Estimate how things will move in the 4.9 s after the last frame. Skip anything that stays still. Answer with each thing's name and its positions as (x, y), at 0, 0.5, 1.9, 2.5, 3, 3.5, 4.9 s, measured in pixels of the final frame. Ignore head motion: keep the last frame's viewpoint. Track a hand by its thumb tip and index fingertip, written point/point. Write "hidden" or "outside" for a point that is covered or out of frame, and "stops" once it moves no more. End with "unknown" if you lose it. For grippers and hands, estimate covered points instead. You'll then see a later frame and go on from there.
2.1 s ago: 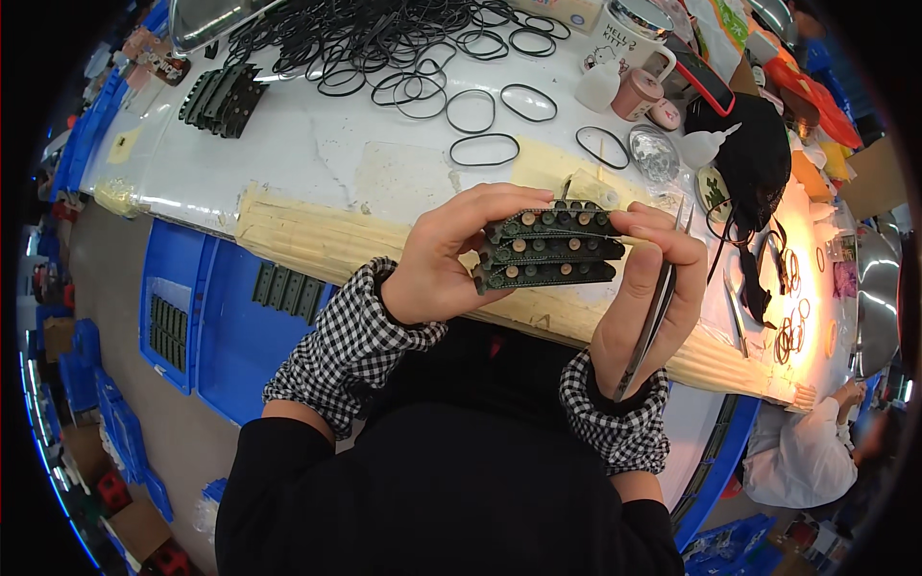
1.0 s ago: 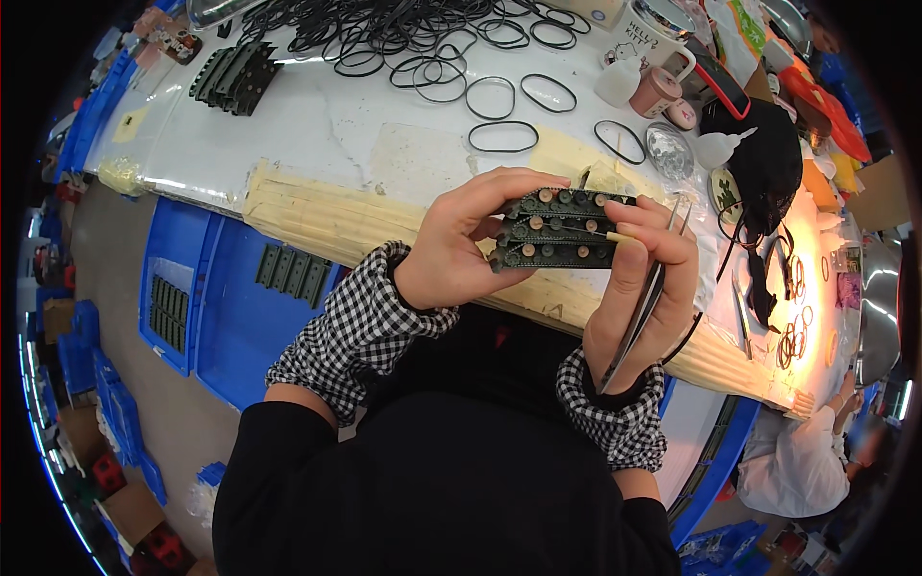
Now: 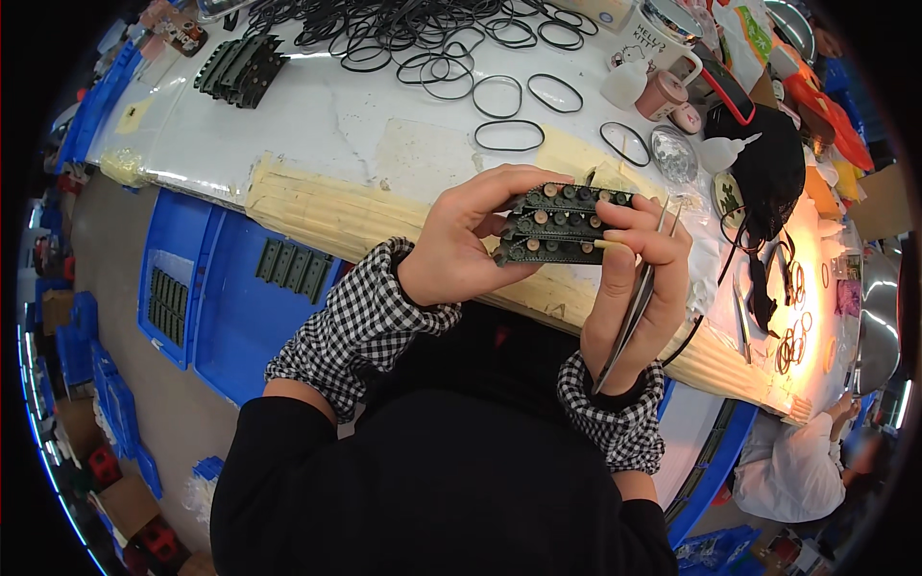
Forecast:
dark green toy tank chassis: (553, 251) (538, 236) (550, 251) (555, 251) (551, 251) stops
dark green toy tank chassis: (568, 197) (554, 183) (569, 200) stops
metal tweezers: (638, 298) (681, 267) (641, 290) (698, 305) (667, 259) (677, 296) (663, 257)
thin needle applicator with yellowish handle: (598, 243) (668, 194) (604, 227) (686, 227) (659, 197) (646, 238) (656, 199)
left hand: (546, 262)/(564, 182) (517, 244)/(534, 168) (541, 259)/(560, 182) (530, 256)/(559, 183) (522, 256)/(555, 182) (529, 262)/(554, 183) (517, 256)/(551, 183)
right hand: (602, 240)/(610, 236) (685, 201)/(691, 200) (605, 226)/(615, 223) (702, 232)/(698, 226) (671, 200)/(679, 201) (670, 240)/(665, 230) (673, 202)/(680, 203)

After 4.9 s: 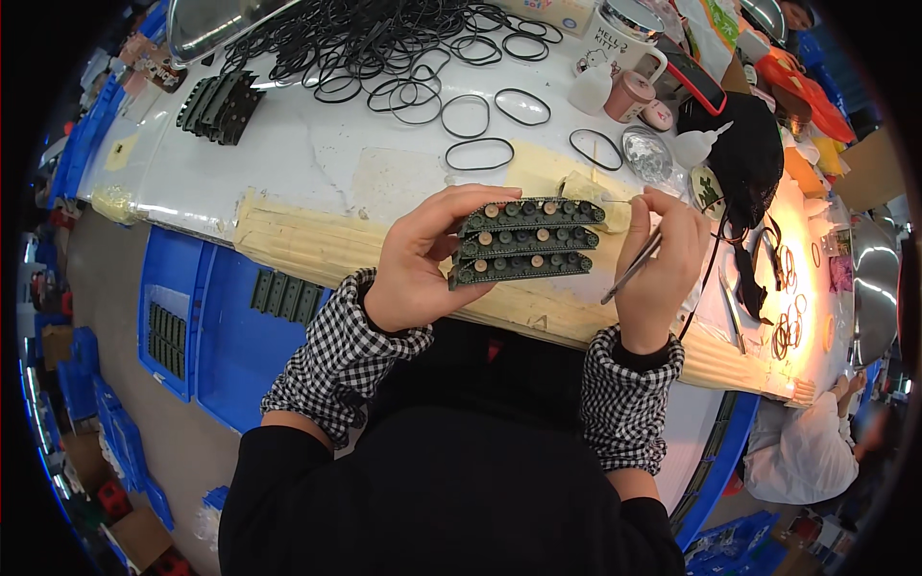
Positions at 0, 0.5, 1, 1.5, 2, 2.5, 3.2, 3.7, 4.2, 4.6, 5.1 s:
metal tweezers: (640, 259) (643, 283) (649, 287) (643, 259) (629, 297) (624, 296) (630, 255) (630, 253) (634, 255) (641, 260) (642, 302)
thin needle applicator with yellowish handle: (627, 202) (608, 219) (615, 219) (631, 199) (588, 252) (583, 250) (617, 199) stops
left hand: (492, 274)/(516, 200) (509, 282)/(518, 202) (505, 280)/(520, 205) (496, 266)/(504, 186) unknown
right hand: (644, 203)/(652, 203) (623, 220)/(621, 213) (636, 219)/(633, 211) (641, 203)/(650, 202) (604, 250)/(601, 243) (594, 246)/(599, 243) (628, 199)/(637, 198) (623, 201)/(632, 200) (628, 202)/(636, 195) (636, 203)/(642, 198) (610, 248)/(621, 238)

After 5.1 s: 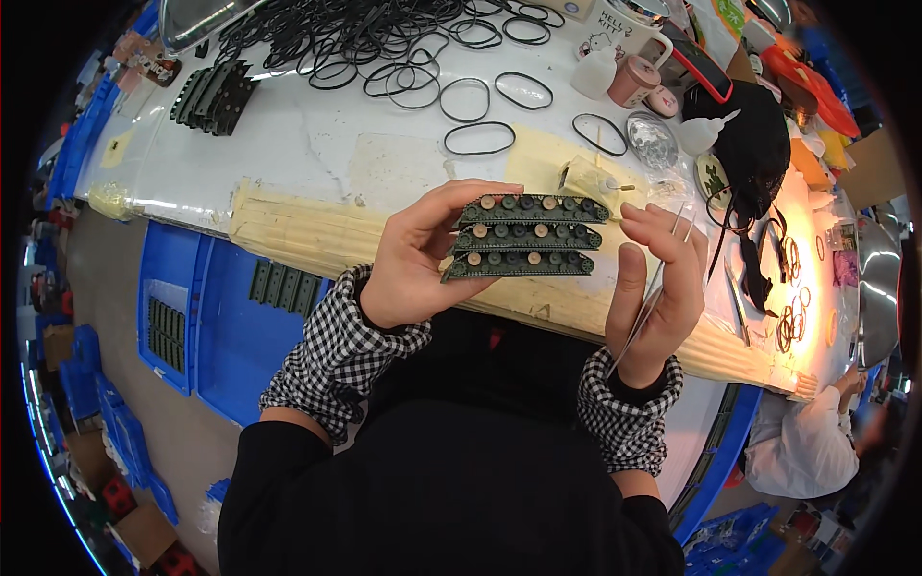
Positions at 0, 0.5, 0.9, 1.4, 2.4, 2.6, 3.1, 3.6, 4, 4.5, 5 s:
dark green toy tank chassis: (517, 264) (526, 280) (525, 282) (522, 282) (515, 279) (513, 279) (502, 269) (499, 265) (499, 265) (503, 269) (335, 195)
dark green toy tank chassis: (526, 236) (531, 255) (530, 257) (532, 256) (527, 253) (526, 254) (514, 242) (508, 238) (508, 238) (512, 243) (350, 203)
dark green toy tank chassis: (533, 209) (540, 230) (539, 232) (537, 233) (531, 231) (529, 231) (519, 216) (515, 212) (515, 209) (518, 210) (378, 204)
metal tweezers: (650, 292) (635, 301) (631, 304) (635, 303) (633, 301) (632, 302) (634, 302) (628, 305) (624, 312) (613, 315) (633, 318)
left hand: (500, 273)/(513, 192) (508, 293)/(524, 214) (509, 296)/(527, 216) (505, 293)/(520, 216) (491, 287)/(516, 213) (491, 286)/(513, 213) (483, 277)/(498, 201) (482, 275)/(490, 194) (481, 275)/(486, 186) (489, 276)/(493, 192) (373, 168)/(390, 166)
right hand: (617, 236)/(629, 225) (598, 250)/(609, 237) (596, 253)/(605, 240) (605, 254)/(606, 240) (607, 251)/(605, 235) (604, 250)/(603, 234) (608, 249)/(607, 232) (588, 258)/(603, 238) (574, 268)/(598, 251) (563, 277)/(585, 260) (598, 271)/(613, 258)

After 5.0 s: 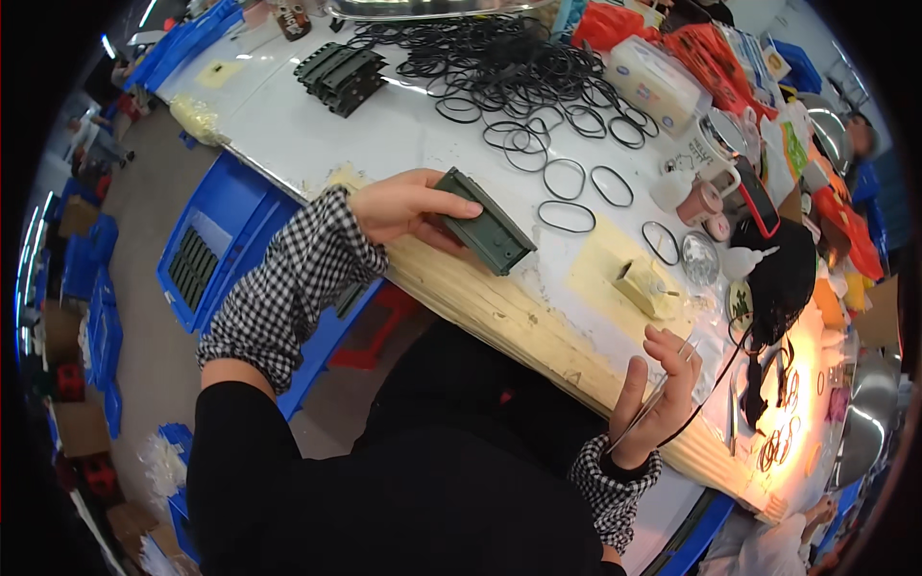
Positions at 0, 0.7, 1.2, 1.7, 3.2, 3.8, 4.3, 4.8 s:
dark green toy tank chassis: (487, 220) (467, 172) (448, 187) (448, 187) (484, 127) (470, 167) (465, 158) (416, 153)
dark green toy tank chassis: (477, 230) (455, 184) (450, 189) (450, 189) (450, 189) (456, 193) (463, 179) (439, 157)
dark green toy tank chassis: (468, 239) (443, 193) (451, 200) stops
metal tweezers: (651, 396) (654, 399) (633, 389) (632, 396) (601, 382) (614, 379) (615, 377) (601, 367)
left hand: (478, 207)/(485, 210) (482, 165)/(470, 156) (509, 146)/(472, 95) (543, 215)/(535, 162) (476, 146)/(458, 119) (468, 151)/(455, 108) (467, 184)/(452, 121) (441, 166)/(427, 115)
right hand: (633, 352)/(648, 344) (640, 361)/(653, 354) (609, 354)/(625, 343) (608, 363)/(623, 351) (563, 348)/(585, 337) (584, 352)/(601, 344) (586, 347)/(598, 340) (569, 341)/(584, 332)

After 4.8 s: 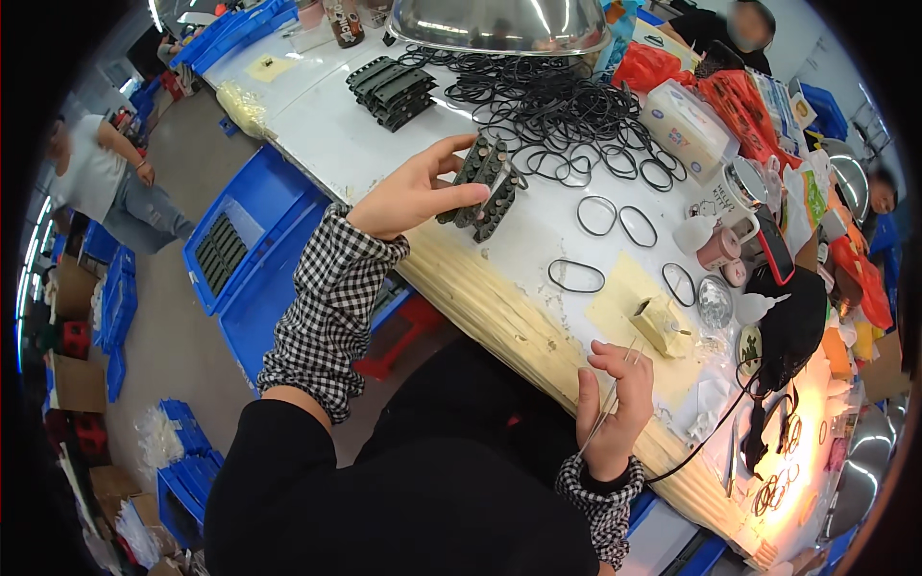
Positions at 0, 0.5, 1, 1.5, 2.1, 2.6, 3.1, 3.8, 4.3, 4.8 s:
dark green toy tank chassis: (465, 177) (460, 221) (373, 233) (376, 227) (387, 225) (430, 217) (481, 235) (681, 426) (649, 447) (647, 438)
dark green toy tank chassis: (484, 183) (451, 220) (375, 231) (389, 229) (395, 227) (466, 234) (494, 251) (657, 399) (632, 427) (644, 407)
dark green toy tank chassis: (498, 206) (498, 206) (499, 195) (509, 203) (481, 258) (493, 263) stops
metal tweezers: (609, 396) (581, 387) (498, 233) (541, 250) (491, 309) (580, 341) (596, 396) (689, 447) (682, 450) (705, 479)
white tissue: (706, 413) (706, 413) (706, 413) (706, 413) (706, 413) (706, 413) (706, 413) (706, 413) (665, 406) (703, 409)
left hand: (484, 192)/(475, 141) (425, 208)/(491, 201) (364, 218)/(425, 214) (381, 217)/(436, 221) (387, 219)/(441, 218) (467, 256)/(476, 195) (483, 256)/(505, 185) (671, 383)/(675, 396) (654, 402)/(651, 428) (640, 403)/(650, 420)
right hand: (583, 369)/(597, 362) (554, 356)/(567, 343) (496, 220)/(494, 211) (519, 226)/(519, 211) (466, 299)/(487, 277) (550, 298)/(569, 292) (574, 362)/(588, 360) (705, 418)/(719, 411) (674, 416)/(686, 410) (718, 422)/(728, 418)

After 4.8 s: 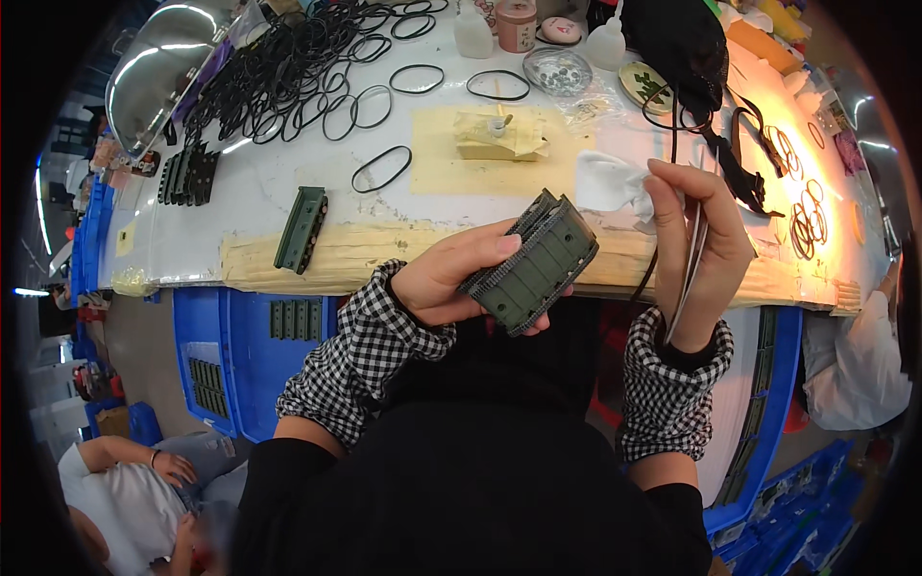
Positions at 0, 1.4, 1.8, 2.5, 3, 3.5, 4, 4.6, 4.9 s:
dark green toy tank chassis: (537, 269) (270, 216) (315, 190) (248, 217) (245, 312) (268, 301) (259, 299) (257, 318) (260, 325)
dark green toy tank chassis: (529, 235) (269, 216) (315, 202) (255, 231) (248, 315) (270, 304) (263, 300) stops
dark green toy tank chassis: (301, 229) (301, 229) (325, 212) (271, 235) (256, 316) (278, 304) stops
metal tweezers: (687, 266) (534, 269) (713, 239) (722, 277) (681, 255) (687, 275) (658, 273) (649, 280) (642, 281)
white tissue: (615, 184) (467, 207) (645, 171) stops
left hand: (515, 235)/(569, 240) (284, 232)/(267, 185) (315, 233)/(302, 163) (271, 251)/(244, 187) (261, 328)/(239, 318) (283, 315)/(259, 304) (274, 309)/(255, 299) (271, 324)/(252, 318) (273, 321)/(263, 327)
right hand: (649, 186)/(657, 173) (484, 198)/(478, 183) (702, 180)/(705, 171) (714, 204)/(713, 191) (651, 168)/(652, 150) (656, 187)/(662, 168) (628, 184)/(634, 165) (614, 189)/(622, 168) unknown

